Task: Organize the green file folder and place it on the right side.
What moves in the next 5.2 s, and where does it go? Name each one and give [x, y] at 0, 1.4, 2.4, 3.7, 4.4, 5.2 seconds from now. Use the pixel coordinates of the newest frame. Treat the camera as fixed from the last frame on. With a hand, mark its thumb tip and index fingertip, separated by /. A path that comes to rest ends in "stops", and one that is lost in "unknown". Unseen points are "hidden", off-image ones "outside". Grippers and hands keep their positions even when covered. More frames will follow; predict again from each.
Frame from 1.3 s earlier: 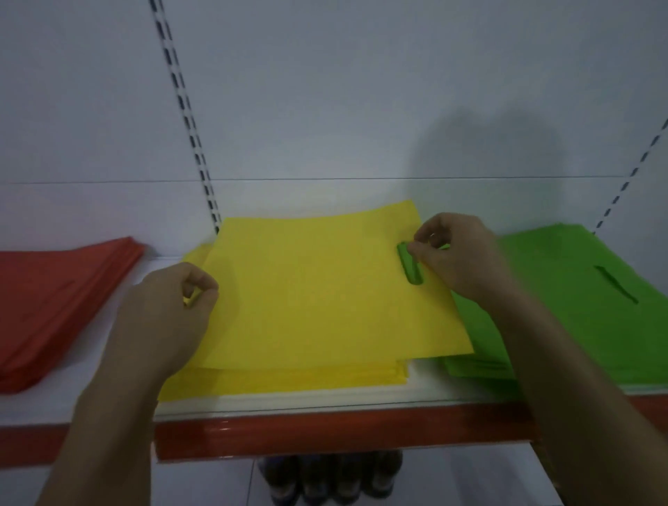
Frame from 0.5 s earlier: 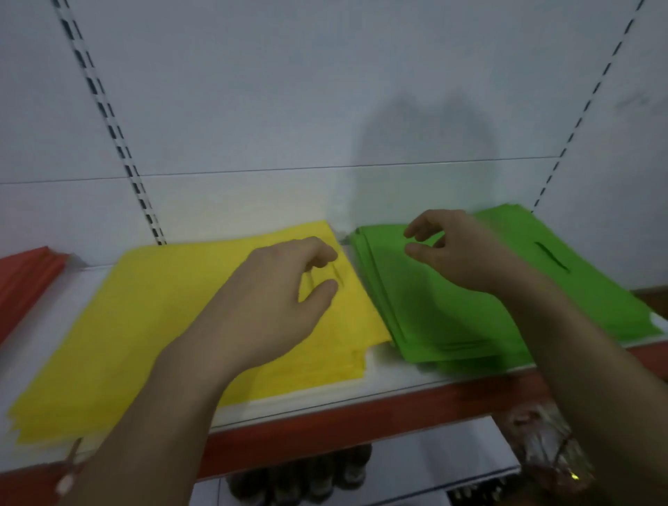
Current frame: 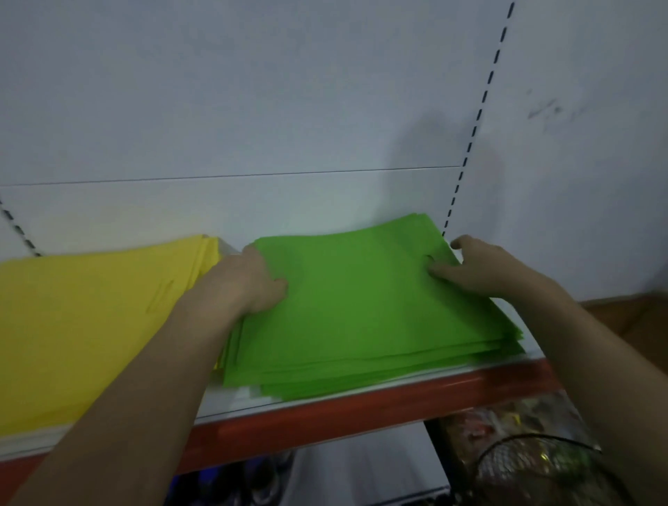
stack of green file folders: [360, 305] [380, 246] [370, 221] [374, 220] [371, 223] [385, 295]
left hand: [287, 280]/[253, 261] [299, 247]/[295, 207] [274, 260]/[243, 218] [277, 250]/[254, 210] [283, 248]/[274, 218] [305, 293]/[304, 290]
right hand: [428, 264]/[454, 244] [462, 217]/[434, 238] [449, 235]/[448, 193] [458, 226]/[442, 192] [445, 219]/[438, 218] [425, 269]/[453, 273]

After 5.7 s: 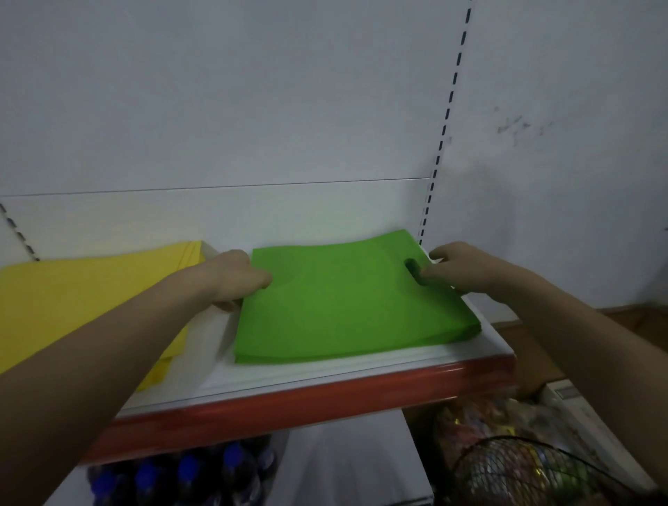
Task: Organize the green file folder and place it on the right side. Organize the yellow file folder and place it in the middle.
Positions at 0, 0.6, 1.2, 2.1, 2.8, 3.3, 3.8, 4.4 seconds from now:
stack of yellow file folders: [68, 305] [68, 305] [19, 333] outside outside outside outside outside
left hand: [266, 276]/[258, 282] [129, 278]/[128, 259] outside outside outside outside outside outside
right hand: [419, 276]/[431, 263] [281, 261]/[307, 256] [136, 290]/[180, 260] [52, 246]/[100, 220] [8, 271]/[107, 229] [51, 251]/[105, 217] [74, 219]/[104, 218] [11, 239]/[104, 221]

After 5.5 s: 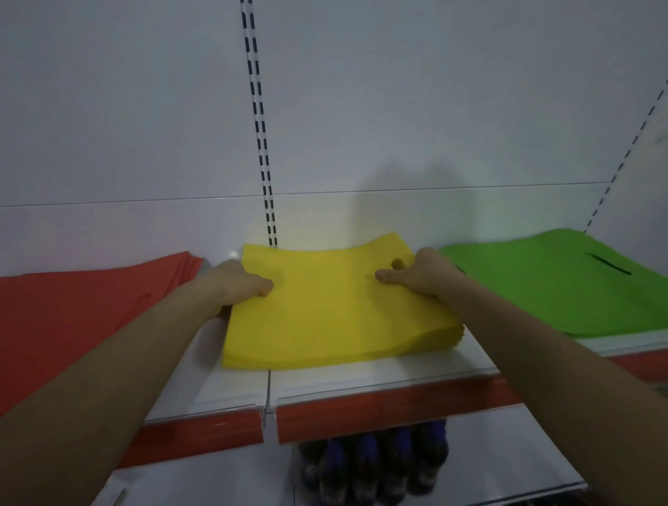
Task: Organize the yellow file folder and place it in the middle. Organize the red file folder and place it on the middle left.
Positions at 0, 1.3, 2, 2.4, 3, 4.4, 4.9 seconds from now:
stack of yellow file folders: [334, 303] [368, 298] stops
stack of red file folders: [68, 318] [68, 318] [30, 346] outside outside [12, 255] [54, 323]
left hand: [272, 290]/[263, 290] outside outside outside outside outside outside
right hand: [375, 272]/[413, 271] [135, 296]/[175, 271] [111, 315]/[158, 282] [77, 283]/[121, 274] [30, 272]/[52, 253] [43, 270]/[100, 265] [79, 288]/[108, 295]

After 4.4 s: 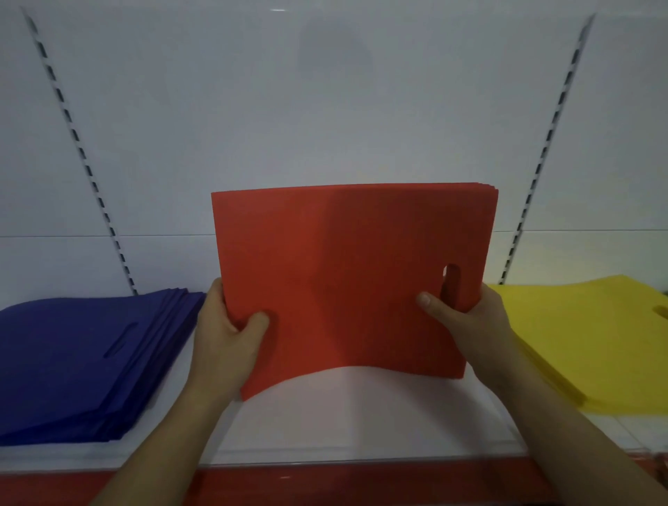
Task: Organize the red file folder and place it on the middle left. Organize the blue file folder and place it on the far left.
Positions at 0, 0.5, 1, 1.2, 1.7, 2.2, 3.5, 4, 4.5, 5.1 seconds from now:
stack of red file folders: [353, 280] [344, 341] [349, 352] [348, 352] [358, 346] stops
stack of blue file folders: [73, 365] [73, 365] [73, 365] [73, 365] [73, 365] [73, 365] outside outside outside outside
left hand: [263, 314]/[257, 281] [277, 324]/[272, 314] [278, 336]/[277, 337] [272, 328]/[252, 312] [284, 339]/[268, 308] [132, 328]/[129, 300] outside outside outside outside
right hand: [416, 296]/[431, 293] [400, 313]/[408, 320] [399, 318]/[419, 322] [421, 316]/[437, 315] [421, 334]/[447, 337] [265, 336]/[296, 310] [49, 350]/[140, 296] outside/[69, 259] outside/[64, 279] outside/[48, 274]

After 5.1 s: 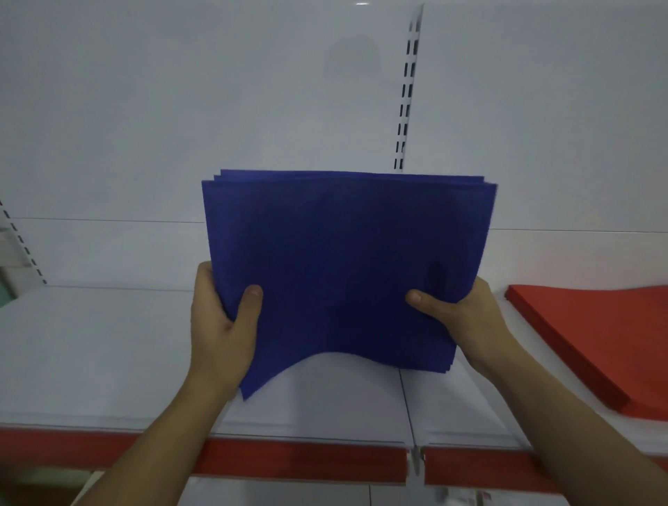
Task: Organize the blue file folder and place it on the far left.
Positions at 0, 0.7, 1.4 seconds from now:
stack of blue file folders: [344, 269] [348, 278] [340, 346]
left hand: [255, 284]/[246, 263] [250, 267]/[255, 254] [268, 314]/[258, 315]
right hand: [408, 294]/[418, 261] [422, 272]/[430, 257] [412, 315]/[436, 310]

